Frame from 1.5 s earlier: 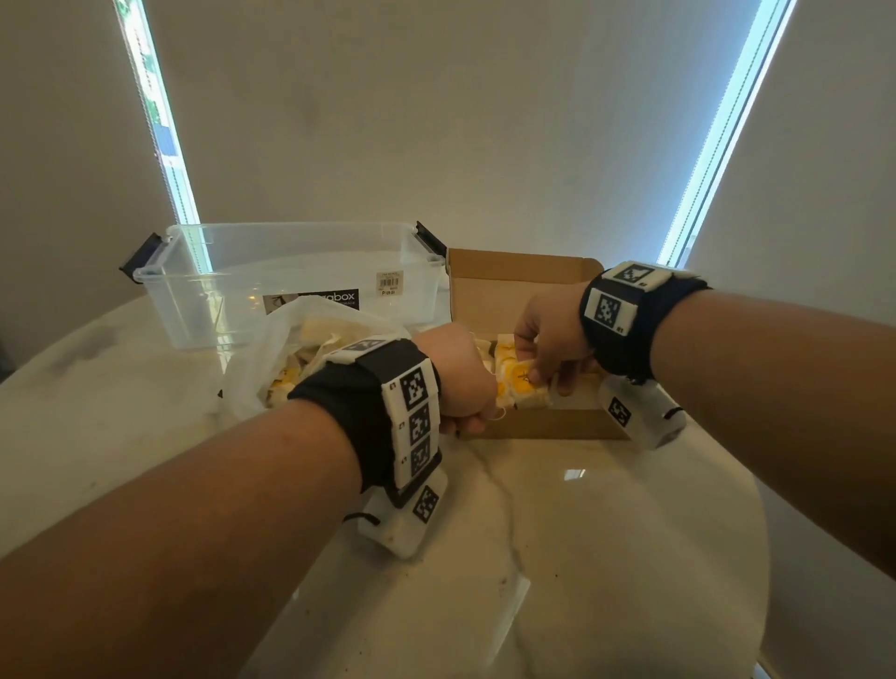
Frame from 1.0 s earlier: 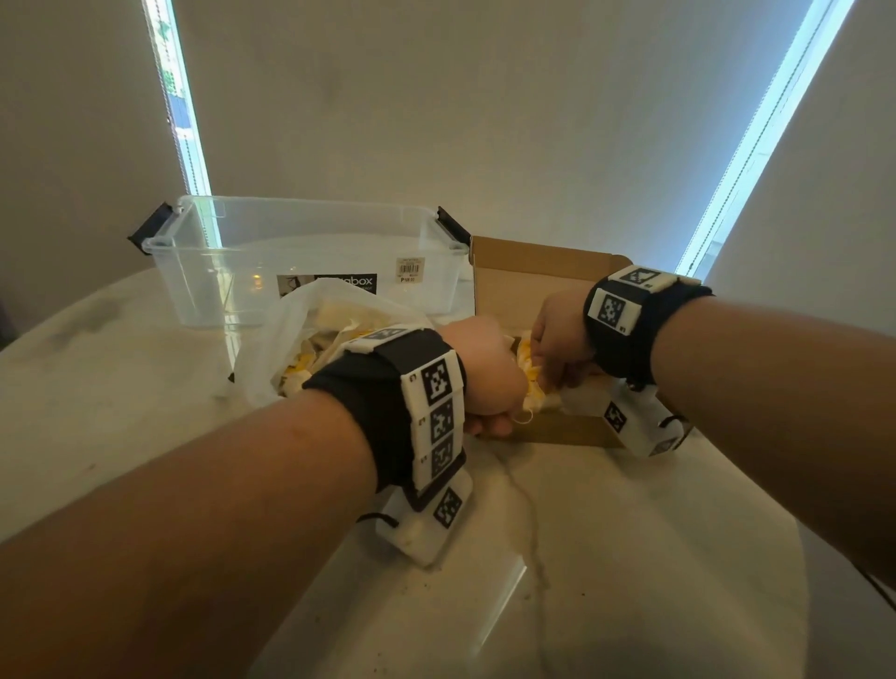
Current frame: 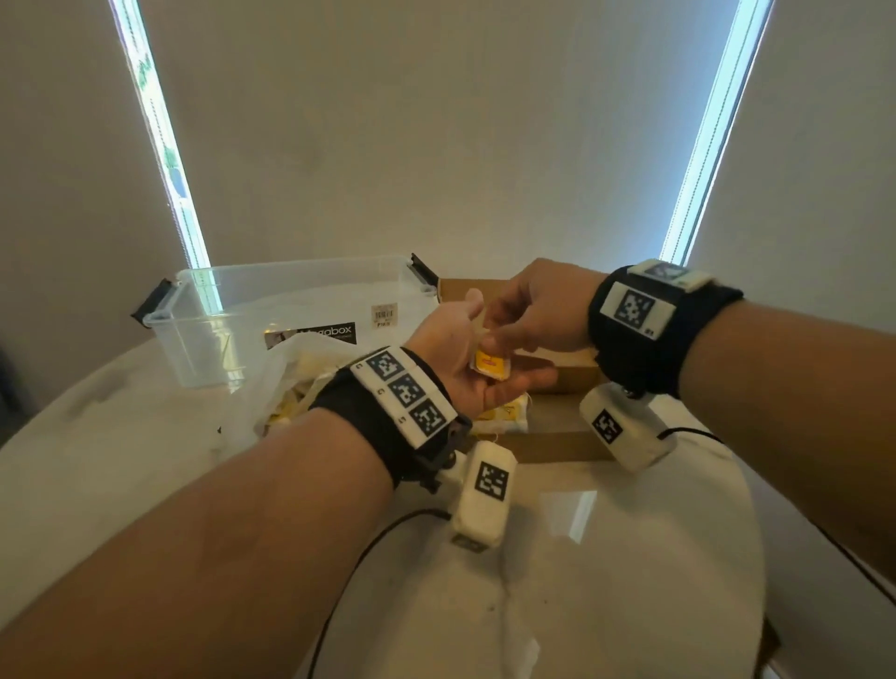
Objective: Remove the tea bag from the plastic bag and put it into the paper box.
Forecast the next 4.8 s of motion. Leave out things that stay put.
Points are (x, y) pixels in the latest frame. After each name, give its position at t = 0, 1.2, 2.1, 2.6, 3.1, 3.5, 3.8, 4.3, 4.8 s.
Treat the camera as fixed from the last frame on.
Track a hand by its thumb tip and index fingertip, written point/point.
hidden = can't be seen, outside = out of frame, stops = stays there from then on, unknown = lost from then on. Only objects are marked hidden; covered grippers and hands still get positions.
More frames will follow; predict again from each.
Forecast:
tea bag with yellow tag: (490, 363) (527, 402) (520, 419) stops
bunch of tea bags: hidden hidden hidden hidden hidden hidden hidden (316, 420) (328, 342)
left hand: (477, 293)/(525, 328) (483, 451)/(465, 425) (440, 357)/(429, 360) (297, 387)/(289, 383) (280, 437)/(300, 356) (272, 473)/(297, 370) (282, 463)/(293, 377) (276, 461)/(288, 383) (294, 279)/(293, 313)
right hand: (475, 340)/(481, 338) (527, 388)/(527, 383) (539, 361)/(539, 355) (356, 404)/(351, 398) (397, 433)/(405, 394) (378, 464)/(397, 407) (289, 423)/(337, 397) (302, 447)/(320, 414) (339, 331)/(330, 316)

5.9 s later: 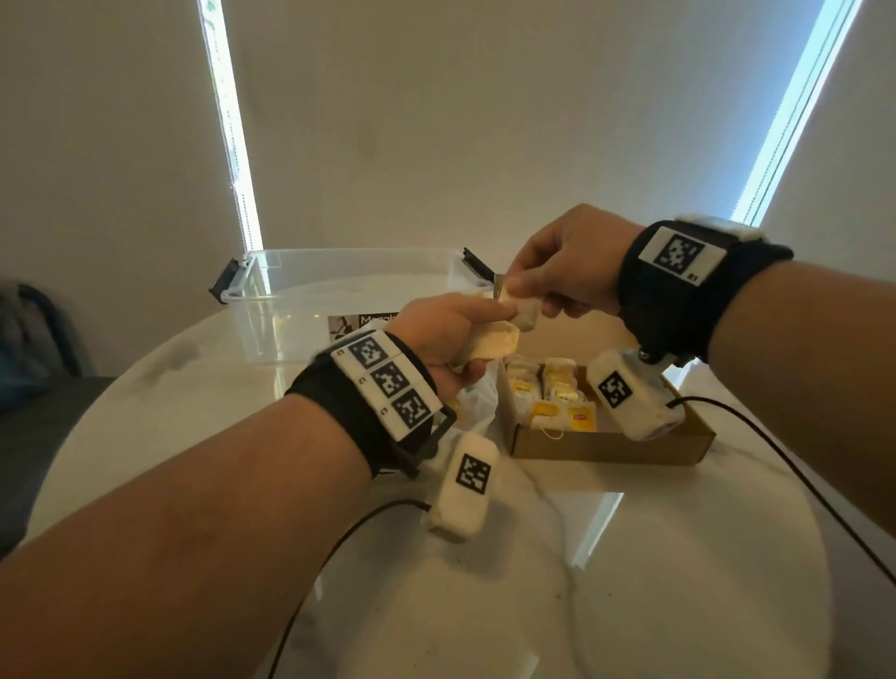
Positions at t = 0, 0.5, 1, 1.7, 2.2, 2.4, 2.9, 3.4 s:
bunch of tea bags: (490, 340) (531, 333) (563, 339) (519, 423) (524, 435) (526, 435) (526, 425) (521, 370)
tea bag with yellow tag: (519, 304) (583, 301) (582, 291) (597, 407) (575, 410) (574, 411) (573, 411) (589, 416)
left hand: (509, 308)/(501, 312) (554, 305)/(565, 316) (567, 308)/(559, 303) (546, 408)/(532, 401) (551, 419)/(538, 409) (554, 418)/(536, 407) (556, 403)/(528, 405) (529, 318)/(533, 337)
right hand: (503, 283)/(506, 288) (593, 301)/(578, 299) (565, 286)/(570, 286) (585, 404)/(576, 393) (576, 425)/(573, 395) (579, 429)/(577, 396) (565, 430)/(583, 406) (534, 320)/(564, 356)

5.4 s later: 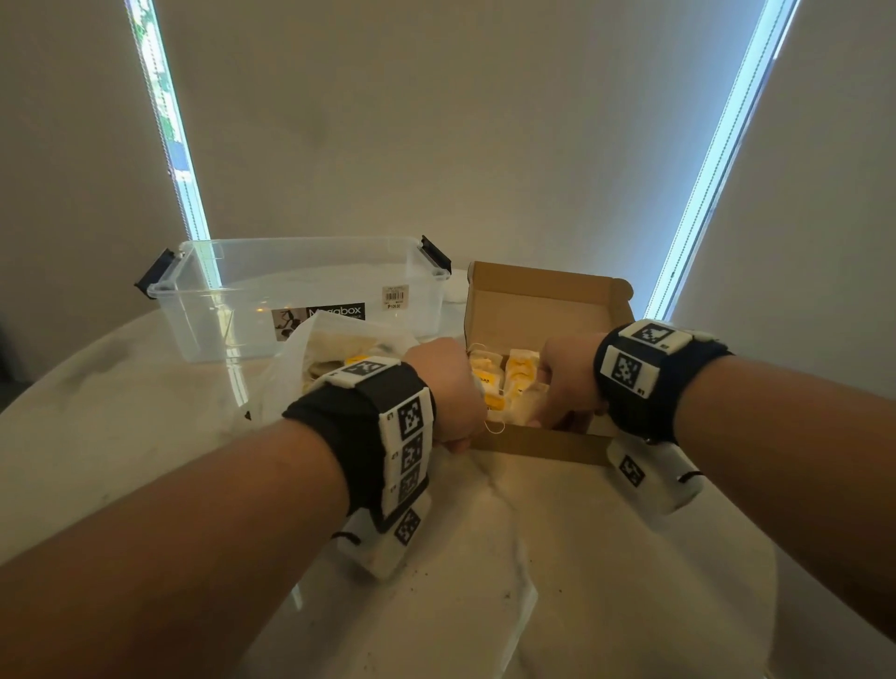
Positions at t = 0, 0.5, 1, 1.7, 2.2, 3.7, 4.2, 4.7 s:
tea bag with yellow tag: hidden hidden hidden (501, 337) (530, 299) (558, 377) (557, 379) (551, 371)
right hand: (531, 423)/(544, 404) (534, 412)/(537, 385) (534, 425)/(541, 408) (483, 308)/(499, 338) (529, 290)/(525, 294) (553, 369)/(566, 361) (558, 377)/(562, 366) (544, 373)/(561, 359)

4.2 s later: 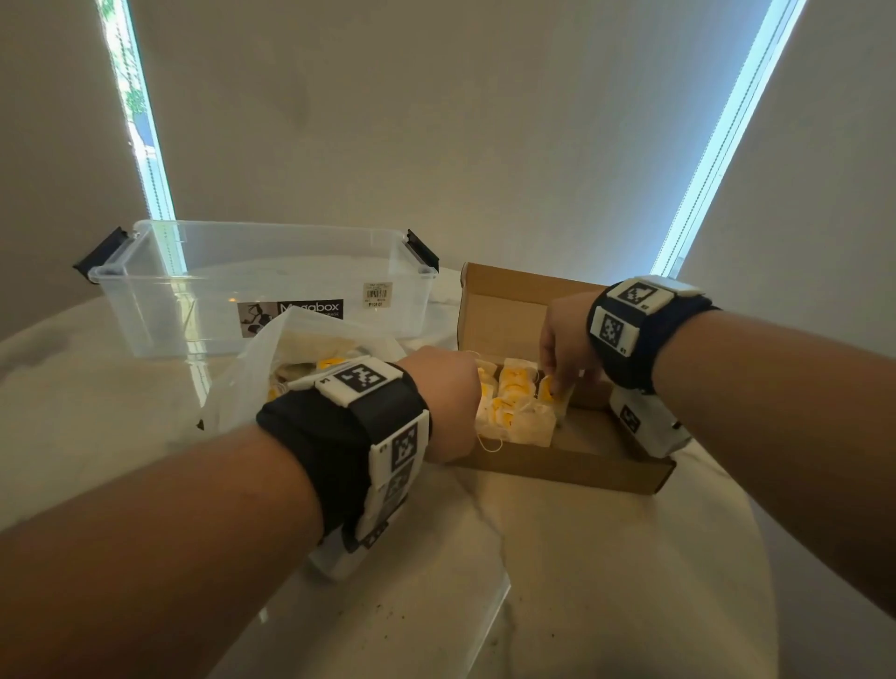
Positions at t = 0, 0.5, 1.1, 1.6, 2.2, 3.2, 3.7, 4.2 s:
bunch of tea bags: hidden hidden hidden hidden (462, 337) (459, 336) (460, 334) (473, 421)
tea bag with yellow tag: hidden hidden hidden hidden hidden (496, 307) (539, 279) (580, 393)
left hand: (470, 422)/(464, 411) (472, 427)/(463, 416) (473, 429)/(463, 419) (471, 431)/(464, 425) (487, 306)/(473, 328) (464, 269)/(504, 313) (490, 309)/(488, 313) (497, 409)/(482, 411)
right hand: (550, 389)/(554, 377) (534, 384)/(552, 369) (567, 385)/(554, 382) (547, 386)/(550, 370) (528, 313)/(550, 313) (511, 297)/(504, 294) (545, 258)/(523, 259) (576, 375)/(565, 374)

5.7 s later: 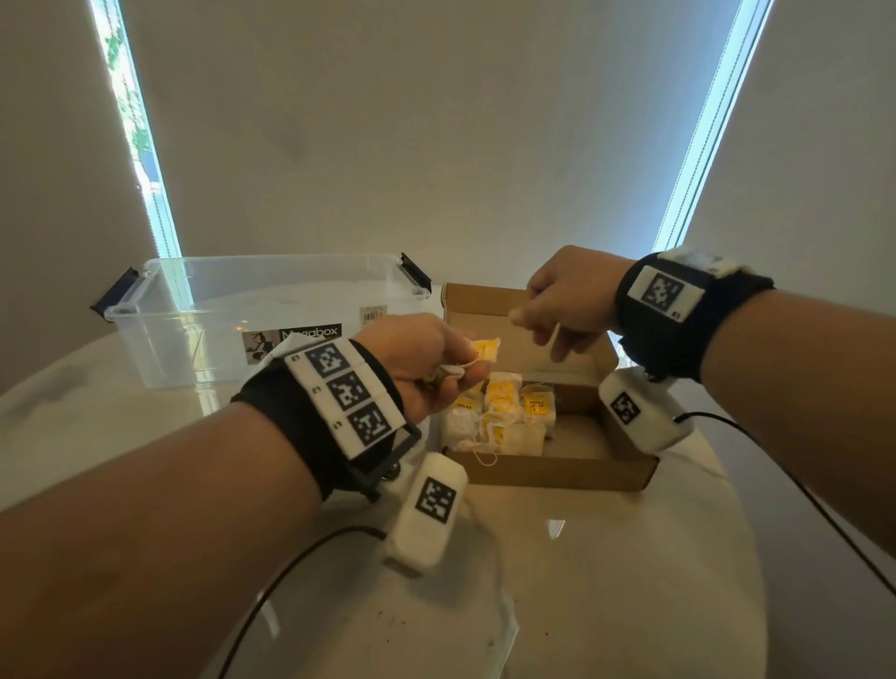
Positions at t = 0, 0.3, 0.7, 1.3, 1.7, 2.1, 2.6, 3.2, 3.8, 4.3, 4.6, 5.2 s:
tea bag with yellow tag: (482, 351) (499, 348) (557, 362) (539, 412) (537, 409) (545, 417) (545, 417) (545, 417) (545, 417) hidden hidden hidden
tea bag with yellow tag: hidden hidden hidden hidden hidden (442, 366) (481, 348) (505, 312) (541, 358) (552, 434) (549, 434) (544, 434)
left hand: (464, 358)/(473, 344) (485, 341)/(486, 335) (480, 402)/(473, 408) (466, 452)/(458, 450) (464, 454)/(456, 452) (451, 332)/(467, 351) (465, 353)/(475, 319) (492, 326)/(493, 310) (511, 380)/(491, 372) (480, 458)/(473, 439) (475, 448)/(468, 434) (409, 338)/(400, 333)
right hand: (511, 319)/(529, 330) (493, 337)/(498, 335) (558, 360)/(550, 349) (541, 408)/(538, 399) (535, 404)/(538, 391) (540, 338)/(554, 335) (474, 336)/(483, 341) (523, 327)/(494, 331) (529, 353)/(532, 346) (543, 427)/(540, 414) (540, 426)/(548, 411) (547, 357)/(553, 353)

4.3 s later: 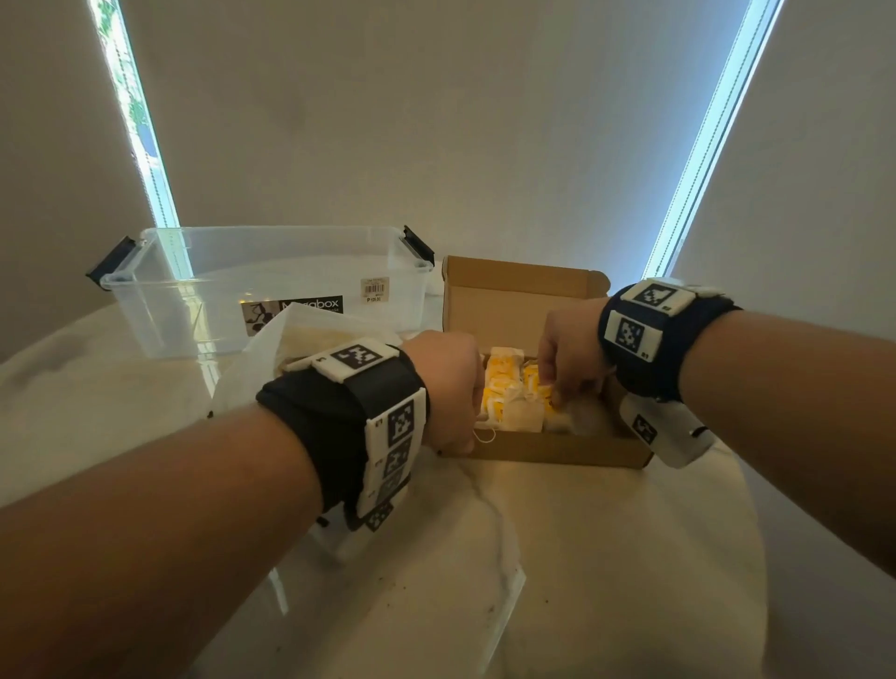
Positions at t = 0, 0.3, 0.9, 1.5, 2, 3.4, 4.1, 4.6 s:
tea bag with yellow tag: hidden hidden hidden hidden hidden (327, 279) (335, 297) (334, 283)
left hand: (482, 430)/(475, 411) (477, 420)/(471, 406) (411, 306)/(402, 301) (276, 378)/(271, 361) (275, 416)/(285, 331) (307, 240)/(335, 294) (380, 341)/(380, 302) (324, 191)/(398, 235)
right hand: (547, 401)/(543, 388) (544, 400)/(552, 385) (553, 330)/(558, 326) (361, 380)/(362, 380) (296, 392)/(335, 367) (331, 284)/(320, 266) (336, 88)/(314, 62) (336, 272)/(341, 247)

